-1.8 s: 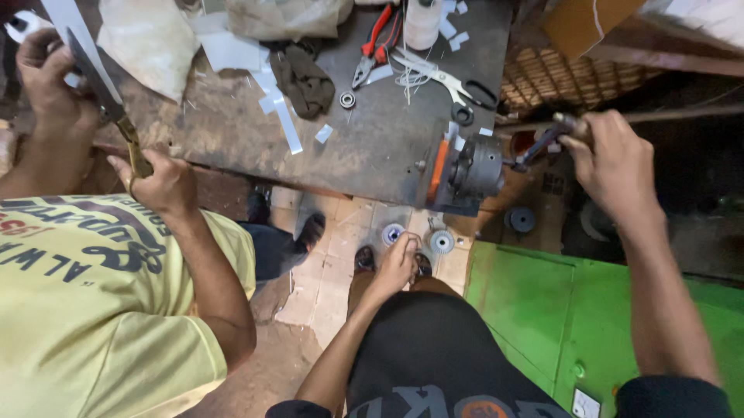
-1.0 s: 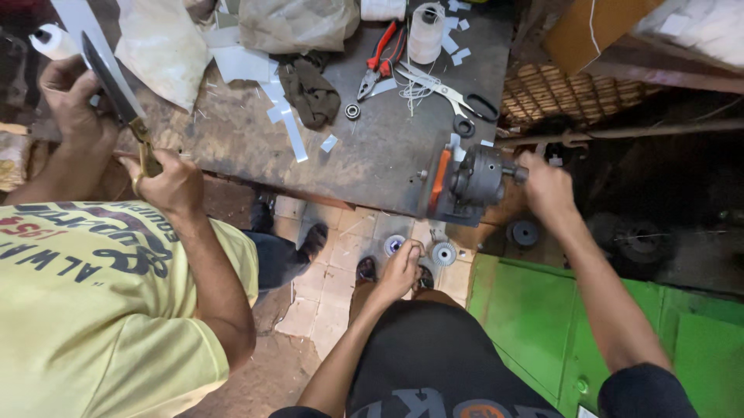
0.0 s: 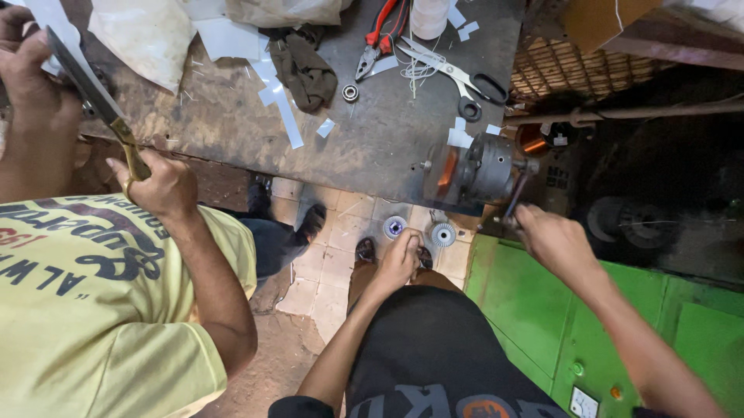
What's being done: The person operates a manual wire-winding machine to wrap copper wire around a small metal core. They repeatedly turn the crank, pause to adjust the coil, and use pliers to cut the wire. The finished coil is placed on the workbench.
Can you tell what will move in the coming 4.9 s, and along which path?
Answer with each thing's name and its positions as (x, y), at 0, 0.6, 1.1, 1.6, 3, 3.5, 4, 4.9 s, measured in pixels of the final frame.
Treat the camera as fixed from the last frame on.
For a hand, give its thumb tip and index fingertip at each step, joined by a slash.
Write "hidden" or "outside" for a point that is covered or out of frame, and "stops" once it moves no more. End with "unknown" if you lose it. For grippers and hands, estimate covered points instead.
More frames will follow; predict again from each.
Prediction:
metal crank with wooden handle: (517, 195) (546, 121) (523, 201) (529, 139) (555, 166) (521, 177) (554, 142) (548, 128)
right hand: (525, 228)/(524, 216) (569, 108)/(577, 100) (529, 242)/(533, 234) (545, 127)/(547, 116) (588, 175)/(592, 155) (519, 194)/(518, 185) (578, 147)/(588, 126) (563, 113)/(575, 102)

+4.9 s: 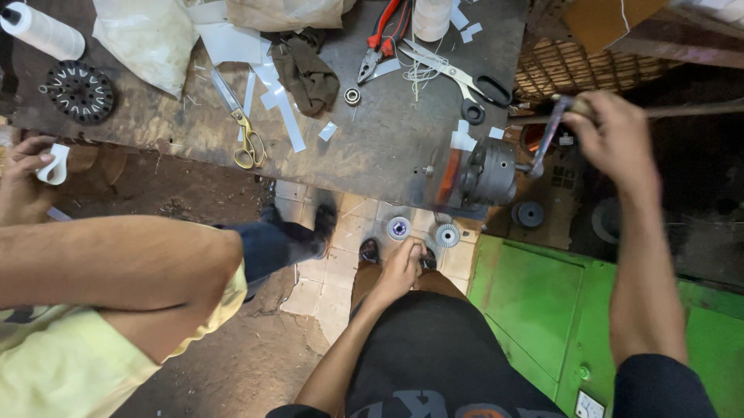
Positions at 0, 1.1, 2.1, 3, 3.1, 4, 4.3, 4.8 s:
metal crank with wooden handle: (551, 130) (554, 133) (545, 137) (529, 171) (530, 144) (518, 209) (527, 180) (537, 148)
right hand: (566, 115)/(578, 103) (570, 118)/(585, 107) (561, 121)/(573, 113) (533, 172)/(530, 157) (541, 135)/(549, 121) (518, 245)/(520, 232) (527, 196)/(525, 185) (553, 137)/(562, 121)

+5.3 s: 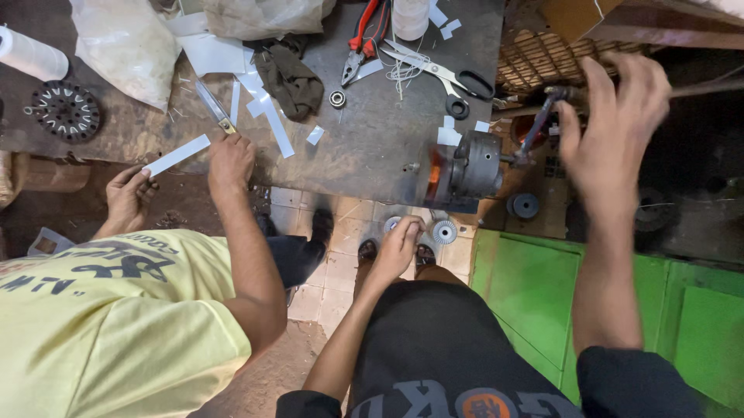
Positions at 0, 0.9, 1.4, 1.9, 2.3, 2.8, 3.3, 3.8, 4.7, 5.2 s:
metal crank with wooden handle: (538, 124) (544, 116) (544, 116) (544, 116) (544, 116) (544, 116) (544, 116) (532, 122) (517, 148) (536, 110)
copper wire coil on oblong former: (436, 173) (437, 165) (440, 161) (437, 152) (435, 153) (440, 154) (439, 152) (436, 154) (445, 155) (446, 145)
brown slotted oblong plate: (424, 172) (425, 166) (426, 162) (422, 156) (418, 159) (423, 162) (429, 150) (426, 154) (433, 153) (432, 143)
left hand: (417, 225)/(423, 226) (426, 242)/(433, 234) (403, 192)/(403, 175) (410, 173)/(409, 167) (407, 214)/(406, 207) (391, 160)/(406, 132) (419, 140)/(438, 138) (412, 150)/(425, 144) (420, 146)/(435, 146) (420, 144)/(440, 146)
right hand: (562, 115)/(579, 84) (425, 206)/(459, 136) (429, 187)/(455, 127) (425, 181)/(445, 119) (421, 182)/(444, 122) (427, 182)/(451, 125) (445, 173)/(480, 115) (589, 6)/outside (544, 47)/(580, 13) (420, 166)/(469, 126)

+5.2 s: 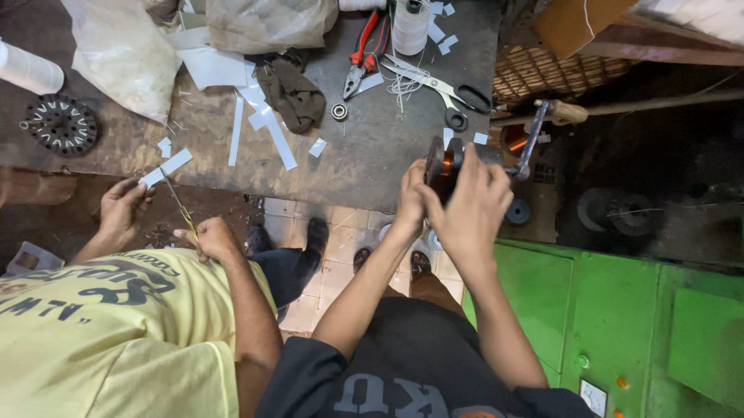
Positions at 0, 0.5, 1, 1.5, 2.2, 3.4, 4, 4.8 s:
copper wire coil on oblong former: (448, 166) (448, 160) (440, 162) (440, 166) (442, 163) (357, 184) (336, 217) (373, 206)
brown slotted oblong plate: (434, 164) (432, 160) (425, 160) (423, 170) (424, 165) (344, 195) (333, 216) (369, 204)
small metal nut: hidden hidden hidden (413, 201) (386, 149) hidden (393, 149) (393, 149)
left hand: (421, 164)/(440, 165) (409, 167)/(431, 153) (393, 191)/(397, 168) (394, 204)/(390, 167) (375, 157)/(370, 147) (339, 198)/(361, 188) (324, 218)/(332, 201) (363, 202)/(364, 193)
right hand: (424, 188)/(472, 150) (421, 167)/(463, 149) (416, 167)/(461, 152) (417, 169)/(462, 149) (417, 171)/(463, 149) (334, 192)/(363, 174) (393, 244)/(388, 237) (407, 217)/(404, 213)

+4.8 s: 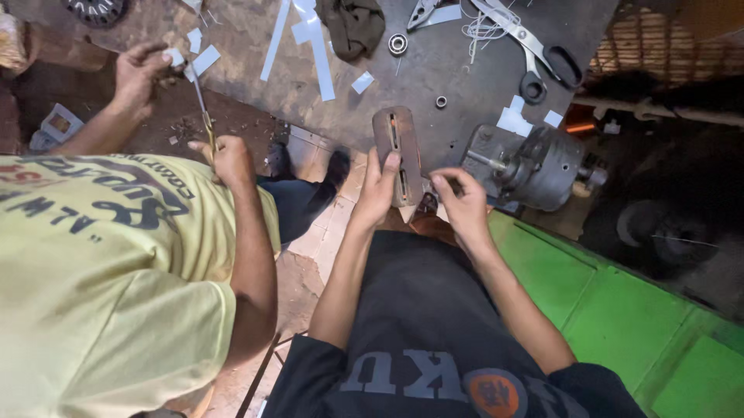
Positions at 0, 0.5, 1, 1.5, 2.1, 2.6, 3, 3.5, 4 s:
copper wire coil on oblong former: (401, 159) (390, 151) (403, 133) (402, 128) (399, 121) (389, 118) (392, 117) (388, 110) (382, 105)
brown slotted oblong plate: (398, 157) (391, 153) (402, 133) (402, 128) (401, 123) (394, 121) (396, 122) (395, 117) (422, 95)
left hand: (392, 154)/(395, 143) (385, 158)/(378, 139) (401, 123)/(392, 122) (401, 118)/(380, 130) (385, 107)/(367, 110) (373, 99)/(375, 76) (375, 106)/(377, 83) (374, 105)/(373, 88) (373, 100)/(374, 88)
right hand: (434, 180)/(432, 175) (436, 203)/(430, 182) (415, 144)/(419, 130) (414, 138)/(422, 123) (415, 93)/(422, 65) (376, 146)/(370, 111) (409, 84)/(404, 58) (400, 83)/(393, 72) (433, 47)/(430, 44)

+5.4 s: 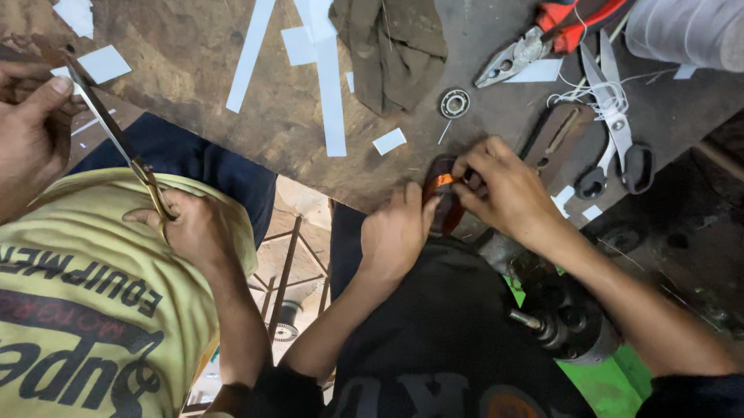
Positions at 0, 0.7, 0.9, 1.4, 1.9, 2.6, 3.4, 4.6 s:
left hand: (438, 200)/(415, 198) (439, 205)/(422, 185) (445, 200)/(438, 170) (442, 201)/(443, 168) (443, 200)/(448, 169) (446, 199)/(447, 171) (447, 197)/(452, 165) (449, 195)/(445, 173)
right hand: (460, 193)/(462, 171) (460, 202)/(462, 175) (459, 203)/(462, 178) (458, 202)/(464, 173) (461, 200)/(464, 169) (463, 210)/(468, 175) (465, 205)/(466, 172) (463, 199)/(459, 168)

